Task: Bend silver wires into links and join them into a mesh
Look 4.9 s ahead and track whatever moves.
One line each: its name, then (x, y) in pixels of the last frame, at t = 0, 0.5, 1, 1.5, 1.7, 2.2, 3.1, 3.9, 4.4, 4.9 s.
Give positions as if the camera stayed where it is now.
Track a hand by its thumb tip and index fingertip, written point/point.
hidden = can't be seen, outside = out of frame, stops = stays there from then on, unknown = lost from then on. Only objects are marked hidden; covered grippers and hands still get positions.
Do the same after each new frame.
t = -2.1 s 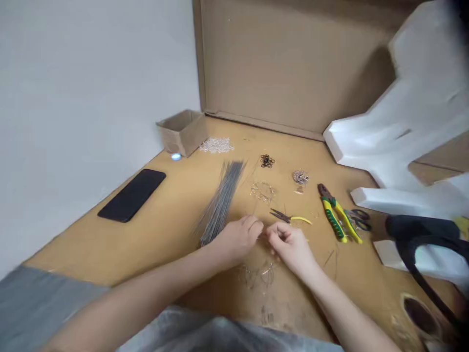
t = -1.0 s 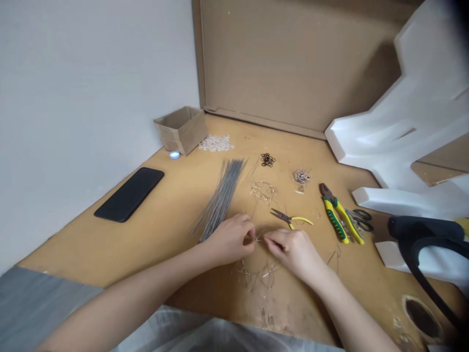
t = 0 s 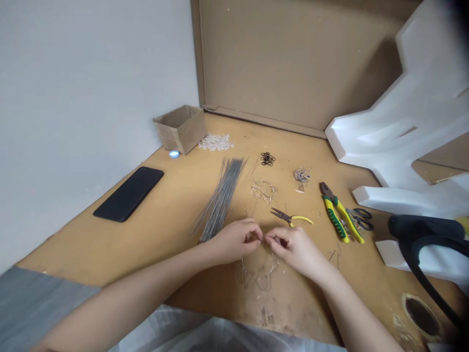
silver wire mesh ring: (258, 266) (258, 265) (257, 263) (256, 264) (255, 264) (261, 260) (264, 254) (258, 260) (253, 261) (252, 262)
right hand: (269, 240)/(267, 248) (270, 239)/(271, 248) (268, 236)/(272, 246) (269, 235)/(271, 247) (268, 238)/(268, 248) (268, 233)/(266, 237) (274, 230)/(274, 233) (268, 232)/(267, 235) (265, 236)/(265, 239) (262, 238)/(264, 241)

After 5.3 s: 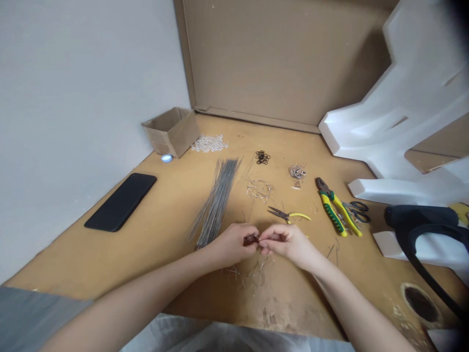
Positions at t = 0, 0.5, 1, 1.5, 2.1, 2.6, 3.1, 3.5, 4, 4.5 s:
silver wire mesh ring: (249, 264) (249, 266) (250, 265) (251, 263) (248, 266) (245, 268) (246, 270) stops
left hand: (257, 244)/(253, 249) (256, 246)/(254, 251) (256, 244)/(256, 248) (264, 243)/(264, 235) (245, 224)/(255, 225) (250, 234)/(255, 235) stops
right hand: (259, 245)/(261, 245) (260, 244)/(263, 244) (261, 241)/(265, 242) (259, 243)/(266, 244) (258, 242)/(265, 244) (258, 242)/(264, 245) (258, 247)/(261, 249) (257, 252)/(254, 252) stops

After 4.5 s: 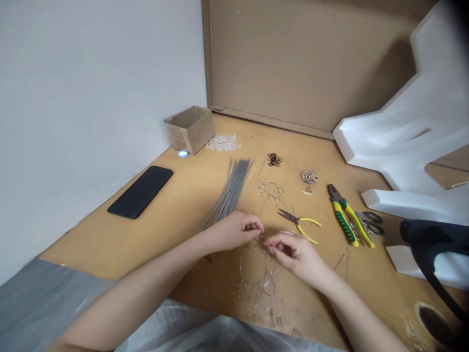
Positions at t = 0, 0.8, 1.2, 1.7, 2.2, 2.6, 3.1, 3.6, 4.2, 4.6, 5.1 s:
left hand: (260, 232)/(263, 236) (271, 244)/(272, 233) (267, 239)/(267, 242) (263, 239)/(265, 245) (261, 239)/(264, 246) (263, 240)/(262, 245) (262, 237)/(263, 244) (260, 238)/(263, 244) (260, 239)/(263, 246) (255, 243)/(253, 249) (258, 242)/(253, 247)
right hand: (271, 248)/(265, 248) (271, 248)/(271, 237) (267, 253)/(269, 253) (273, 250)/(271, 253) (274, 249)/(271, 250) (270, 247)/(269, 254) stops

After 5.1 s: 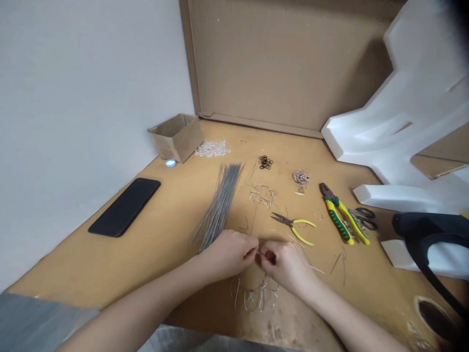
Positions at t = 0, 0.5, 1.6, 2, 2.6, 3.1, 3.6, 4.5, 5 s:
silver wire mesh ring: (254, 282) (254, 280) (255, 281) (252, 271) (251, 272) (250, 270) (252, 273) (254, 277) (254, 277)
left hand: (251, 251)/(247, 256) (250, 250)/(246, 256) (249, 250)/(247, 256) (255, 242)/(255, 247) (255, 240)/(253, 238) (251, 236)/(251, 240) (251, 238)/(252, 242) (257, 266)/(256, 261) (253, 262)/(252, 265)
right hand: (267, 256)/(264, 261) (267, 256)/(264, 261) (268, 257)/(264, 261) (275, 249)/(270, 248) (279, 253)/(276, 253) (275, 252)/(270, 253) (267, 256)/(263, 253) stops

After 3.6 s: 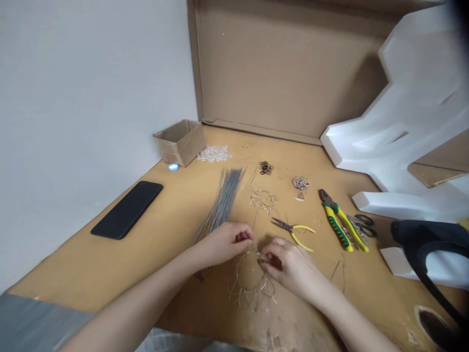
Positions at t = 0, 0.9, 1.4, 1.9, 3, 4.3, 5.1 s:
silver wire mesh ring: (251, 278) (253, 281) (253, 282) (254, 287) (255, 277) (255, 282) (252, 276)
left hand: (251, 243)/(251, 246) (256, 270)/(256, 265) (253, 266)/(252, 269) (253, 247)/(253, 252) (250, 260)/(262, 249) (258, 254)/(258, 255) (264, 254)/(260, 256)
right hand: (267, 261)/(263, 258) (265, 259)/(265, 259) (266, 261)/(266, 260) (264, 267)/(265, 265) (263, 250)/(264, 256) (268, 246)/(265, 251) (269, 248)/(266, 252)

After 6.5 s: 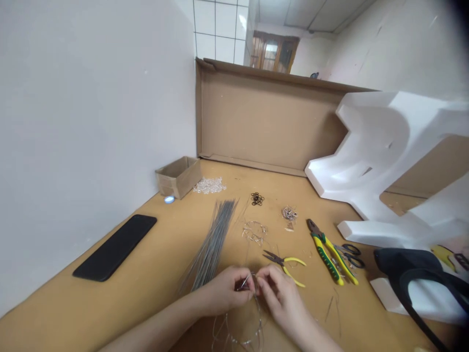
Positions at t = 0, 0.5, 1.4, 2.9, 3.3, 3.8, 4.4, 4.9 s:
left hand: (252, 296)/(253, 297) (255, 304)/(254, 301) (251, 301)/(252, 299) (249, 293)/(249, 293) (249, 294)/(248, 295) (246, 293)/(247, 296) (247, 290)/(247, 297) (247, 290)/(243, 299)

